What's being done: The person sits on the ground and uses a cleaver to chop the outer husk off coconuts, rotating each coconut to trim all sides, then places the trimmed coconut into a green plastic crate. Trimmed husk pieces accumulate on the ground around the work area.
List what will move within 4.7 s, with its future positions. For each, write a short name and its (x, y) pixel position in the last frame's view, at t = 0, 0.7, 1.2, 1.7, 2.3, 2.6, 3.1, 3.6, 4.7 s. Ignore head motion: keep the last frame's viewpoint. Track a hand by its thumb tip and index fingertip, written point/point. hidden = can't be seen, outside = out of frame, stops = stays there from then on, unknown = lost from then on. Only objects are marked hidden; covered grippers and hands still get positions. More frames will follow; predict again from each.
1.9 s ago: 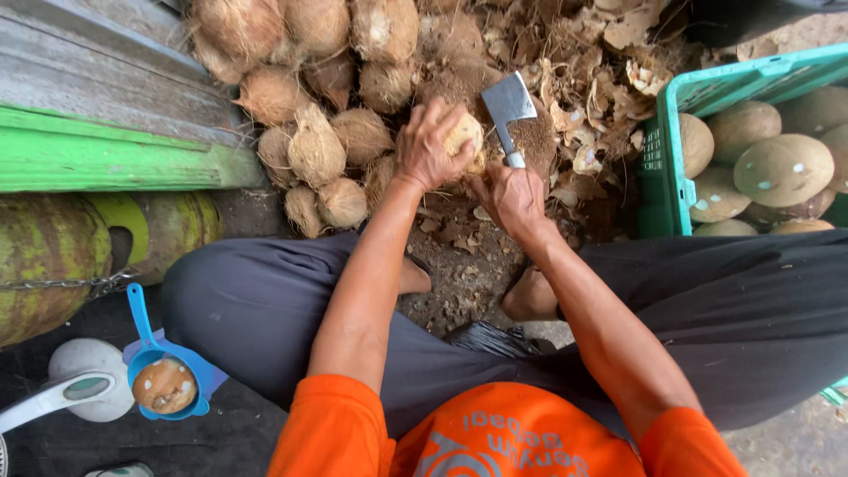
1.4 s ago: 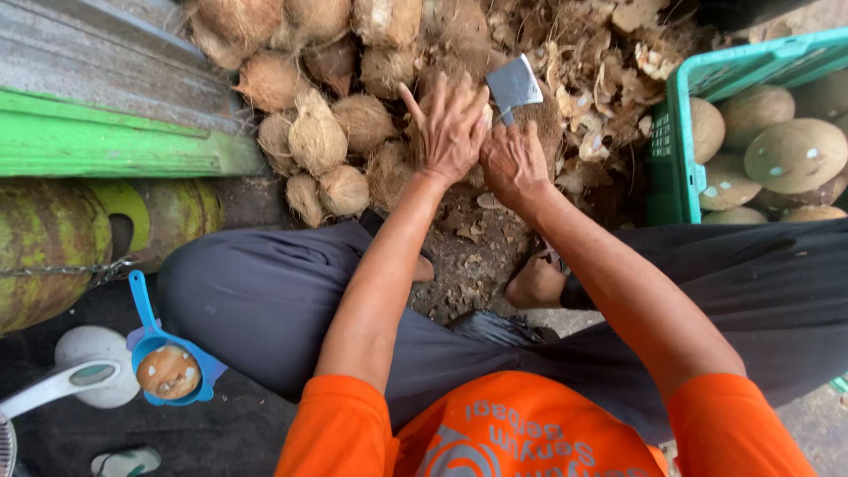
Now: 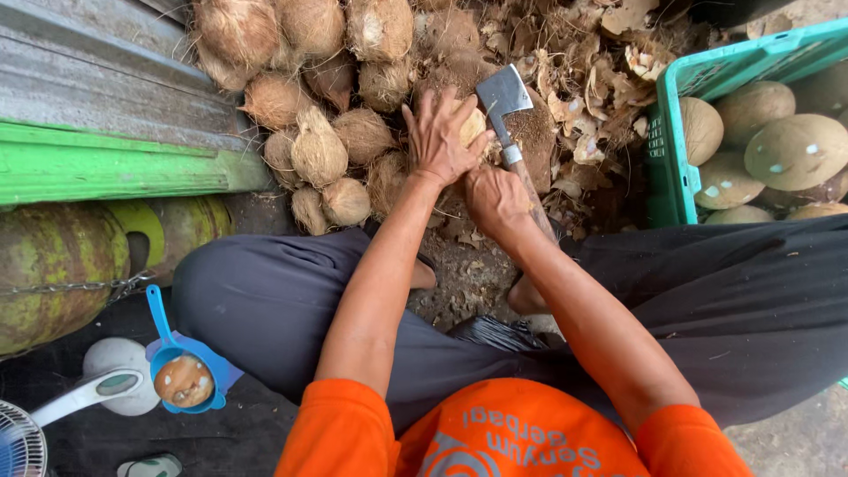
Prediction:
pale fibrous coconut: (458, 135) (445, 122) (438, 138) (443, 137) (449, 143) (450, 138) (449, 145) (439, 149) (449, 125)
steel cleaver with wooden handle: (511, 154) (511, 154) (511, 154) (511, 154) (587, 114) (513, 180) (511, 181) (505, 185) (533, 139)
strip of coconut husk fiber: hidden (456, 189) (489, 246) hidden hidden hidden hidden hidden hidden
left hand: (491, 135)/(470, 95) (456, 80)/(439, 101) (432, 90)/(432, 90) (433, 97)/(396, 105) (433, 105)/(431, 123) (440, 99)/(436, 117) (442, 100)/(438, 113) (425, 106)/(426, 114) (461, 159)/(435, 81)
right hand: (470, 184)/(479, 196) (471, 225)/(476, 237) (525, 254)/(522, 244) (513, 173)/(552, 157) (559, 160)/(566, 143) (502, 201)/(511, 203) (498, 199)/(501, 212) (492, 203)/(496, 219) (516, 167)/(526, 169)

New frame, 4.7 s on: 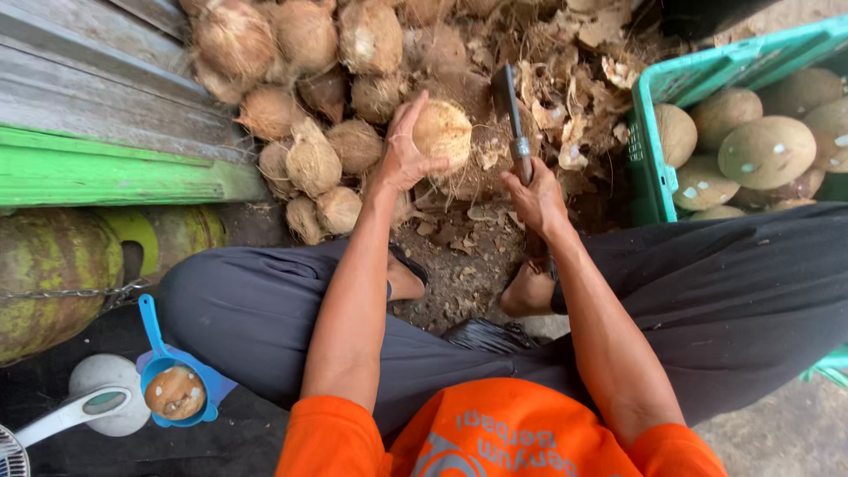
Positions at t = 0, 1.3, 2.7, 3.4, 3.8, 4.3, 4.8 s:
pale fibrous coconut: (439, 135) (438, 147) stops
steel cleaver with wooden handle: (519, 147) (529, 150) (495, 170) (511, 165) (507, 162) (496, 180) (502, 173)
left hand: (451, 168)/(423, 94) (415, 108)/(423, 129) (413, 111)/(422, 127) (412, 114)/(421, 133) (419, 117)/(423, 127) (428, 111)/(423, 134) (424, 108)/(423, 138)
right hand: (504, 175)/(514, 177) (508, 174)/(515, 189) (483, 182)/(489, 195) (486, 181)/(492, 194) (484, 184)/(497, 199) (481, 194)/(495, 209) (485, 189)/(499, 211)

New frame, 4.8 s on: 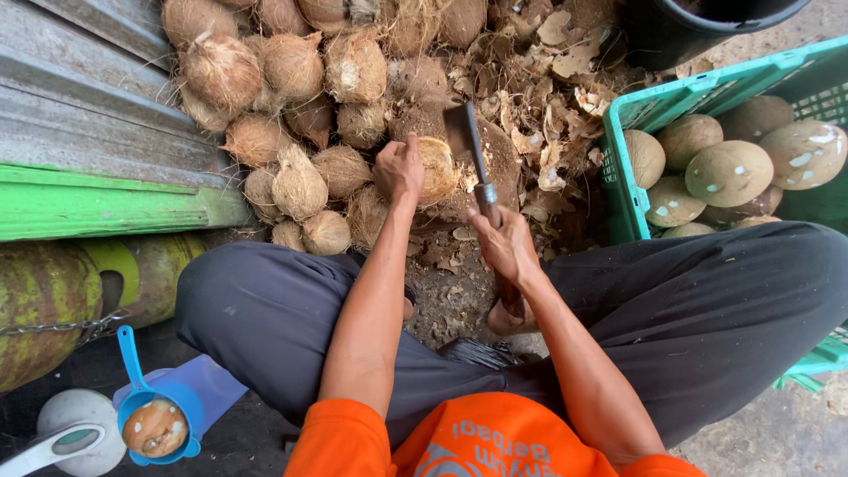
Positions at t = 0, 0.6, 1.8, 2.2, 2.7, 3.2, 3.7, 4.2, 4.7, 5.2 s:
steel cleaver with wooden handle: (486, 195) (526, 171) (497, 187) (494, 191) (500, 185) (503, 179) (498, 181) (490, 198) (521, 172) (531, 190)
left hand: (410, 132)/(410, 161) (409, 135)/(411, 162) (412, 136)/(415, 143) (412, 138)/(421, 157) (418, 136)/(422, 147) (413, 139)/(420, 151) stops
right hand: (470, 210)/(484, 231) (494, 195)/(503, 225) (481, 203)/(492, 225) (476, 209)/(489, 229) (479, 211)/(483, 226) (481, 203)/(490, 223) (477, 204)/(484, 224) (470, 211)/(481, 231) (496, 199)/(498, 215) (492, 200)/(490, 218)

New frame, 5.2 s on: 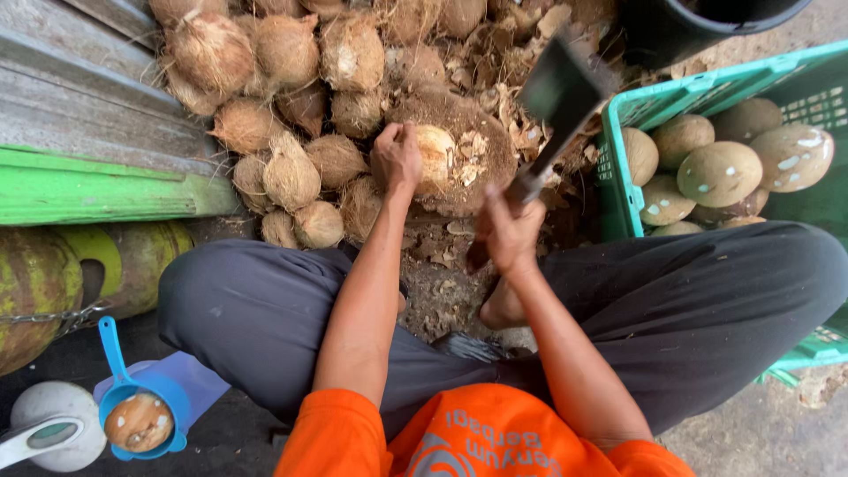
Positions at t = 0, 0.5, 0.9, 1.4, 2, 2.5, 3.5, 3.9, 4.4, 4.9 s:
steel cleaver with wooden handle: (526, 184) (473, 187) (481, 189) (475, 192) (500, 173) (496, 176) (508, 169) (511, 177) (471, 188) (470, 193)
right hand: (487, 193)/(484, 212) (465, 206)/(469, 221) (467, 212)/(472, 225) (462, 210)/(469, 219) (472, 197)/(481, 220) (471, 193)/(476, 215) (480, 190)/(487, 216) (477, 197)/(485, 227) (463, 206)/(470, 218) (458, 215)/(470, 228)

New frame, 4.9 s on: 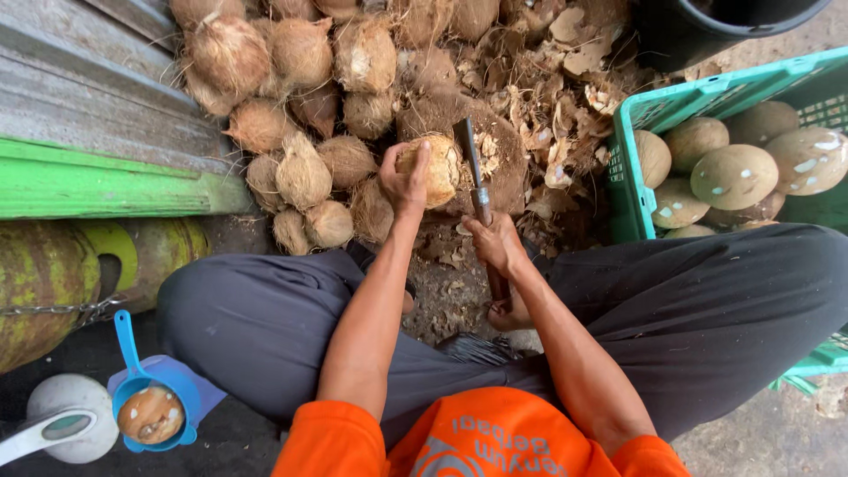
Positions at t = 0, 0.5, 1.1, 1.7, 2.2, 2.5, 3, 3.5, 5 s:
steel cleaver with wooden handle: (480, 196) (510, 177) (486, 194) (517, 188) (502, 188) (486, 201) (487, 199) (478, 196) (476, 195)
left hand: (421, 141)/(411, 141) (414, 130)/(416, 140) (428, 134)/(428, 138) (433, 137)/(434, 142) (423, 145)/(426, 153) (407, 135)/(411, 143) (408, 135)/(417, 146) (416, 135)/(420, 144) (415, 130)/(413, 148)
right hand: (467, 218)/(479, 230) (486, 199)/(491, 220) (472, 215)/(477, 232) (486, 202)/(494, 223) (481, 208)/(488, 227) (473, 221)/(489, 235) (475, 217)/(482, 231) (471, 211)/(477, 227) (465, 210)/(471, 224)

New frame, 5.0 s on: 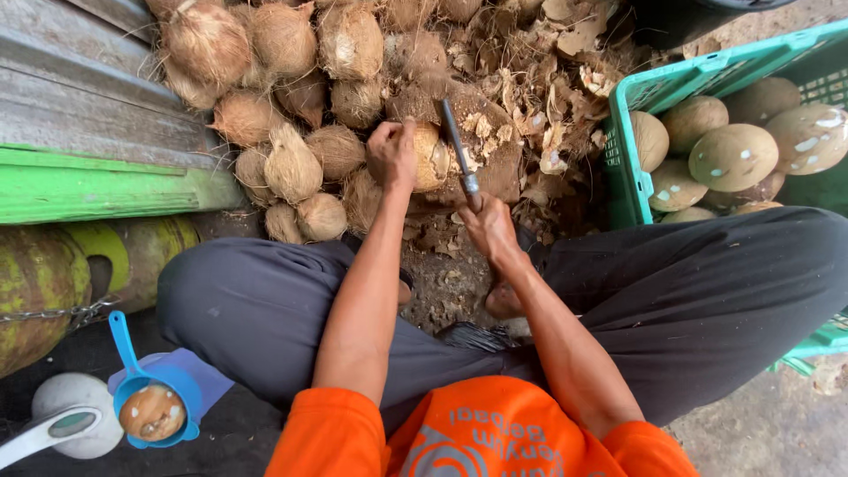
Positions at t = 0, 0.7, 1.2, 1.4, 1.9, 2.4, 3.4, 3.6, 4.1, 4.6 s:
steel cleaver with wooden handle: (470, 184) (479, 186) (496, 168) (473, 180) (489, 172) (480, 175) (472, 190) (476, 185) (477, 187) (473, 181)
left hand: (407, 119)/(406, 138) (417, 133)/(401, 125) (386, 123)/(388, 129) (390, 122)/(393, 126) (395, 120)/(396, 123) (402, 124)/(397, 127) (406, 129)/(390, 130) (416, 135)/(385, 137) (411, 119)/(407, 127) (401, 124)/(404, 126)
right hand: (460, 200)/(466, 214) (465, 208)/(480, 225) (471, 187)/(482, 210) (458, 197)/(473, 217) (468, 194)/(476, 212) (464, 196)/(470, 210) (460, 211)/(468, 227) (460, 205)/(471, 212) (464, 197)/(472, 213) (458, 195)/(477, 216)

